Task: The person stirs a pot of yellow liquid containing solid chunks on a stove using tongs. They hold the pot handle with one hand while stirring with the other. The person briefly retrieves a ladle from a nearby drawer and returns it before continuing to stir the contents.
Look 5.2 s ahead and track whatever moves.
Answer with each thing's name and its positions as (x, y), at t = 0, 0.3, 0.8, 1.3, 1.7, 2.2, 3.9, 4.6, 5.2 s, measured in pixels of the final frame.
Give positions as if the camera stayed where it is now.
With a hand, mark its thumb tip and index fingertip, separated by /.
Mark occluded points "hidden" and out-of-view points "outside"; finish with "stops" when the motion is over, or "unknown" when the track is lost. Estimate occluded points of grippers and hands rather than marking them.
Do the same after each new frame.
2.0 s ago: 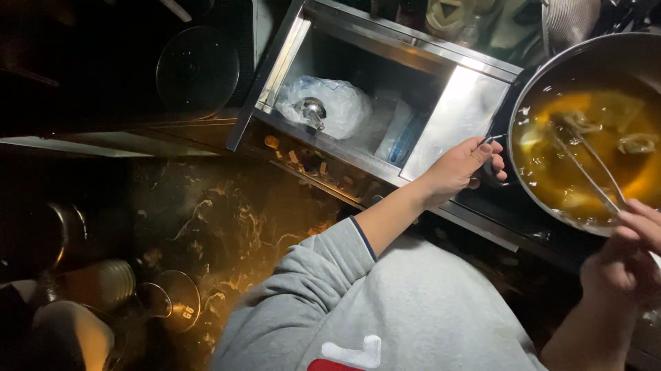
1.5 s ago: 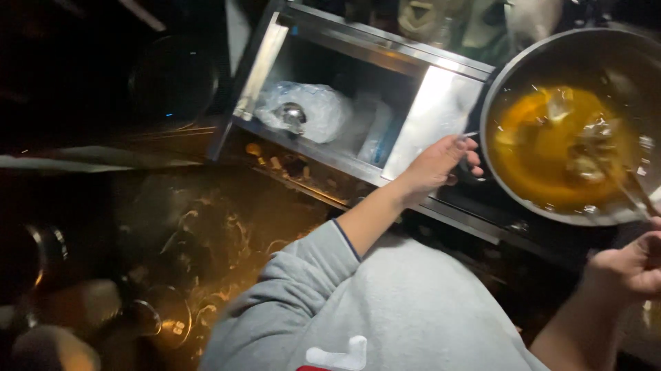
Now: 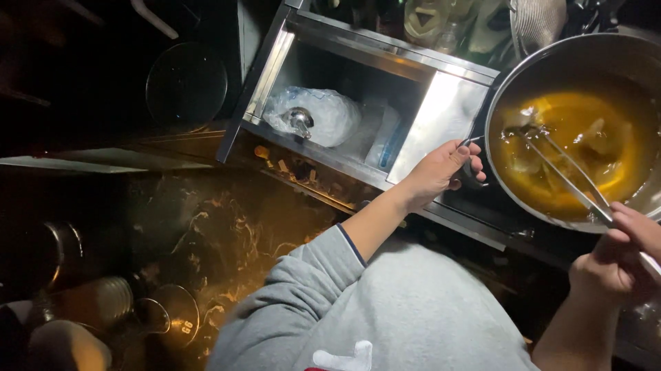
long metal tongs: (591, 200) (607, 203) (583, 213) (612, 211) (572, 203) (596, 225) (591, 212) (610, 208) (593, 217)
right hand: (629, 235)/(617, 216) (646, 236)/(630, 227) (626, 247)/(614, 230) (656, 269)/(653, 275) (601, 234)/(596, 228) (656, 281)/(633, 262) (641, 242)/(630, 229) (644, 234)/(628, 224) (636, 245)/(620, 240)

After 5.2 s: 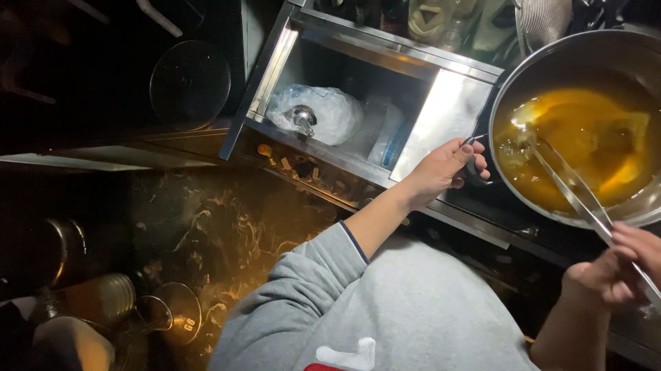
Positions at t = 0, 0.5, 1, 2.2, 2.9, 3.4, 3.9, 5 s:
long metal tongs: (596, 216) (633, 208) (582, 204) (643, 210) (645, 200) (605, 211) (635, 196) (634, 202)
right hand: (639, 244)/(623, 239) outside/(645, 234) (605, 228)/(600, 219) outside (658, 238)/(640, 221) (625, 238)/(619, 223) (657, 226)/(641, 213) (647, 224)/(639, 208)

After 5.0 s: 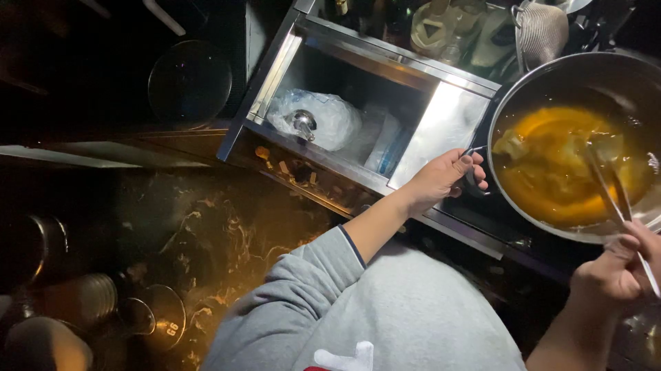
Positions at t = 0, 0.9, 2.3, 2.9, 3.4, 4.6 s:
long metal tongs: (623, 216) hidden (592, 241) (614, 232) (606, 224) (607, 229)

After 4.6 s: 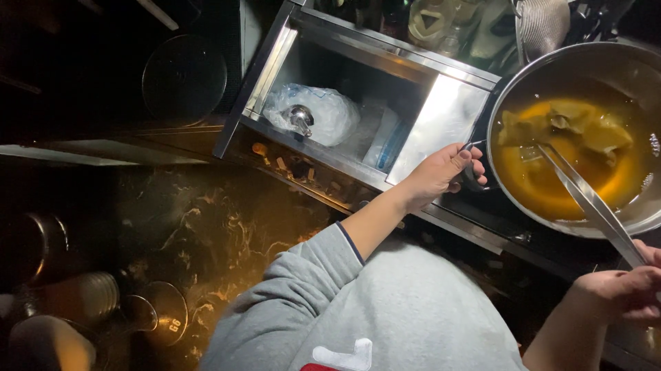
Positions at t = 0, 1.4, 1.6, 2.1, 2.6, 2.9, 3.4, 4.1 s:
long metal tongs: (607, 223) (611, 213) (623, 213) (618, 215) (591, 214) (590, 212) (581, 210) (595, 199)
right hand: (660, 275)/(649, 252) (656, 269)/(638, 248) (653, 272)/(629, 252) (644, 259)/(623, 250) (626, 241)/(609, 228) (620, 236)/(605, 225) (600, 234)/(597, 221) (601, 216)/(596, 206)

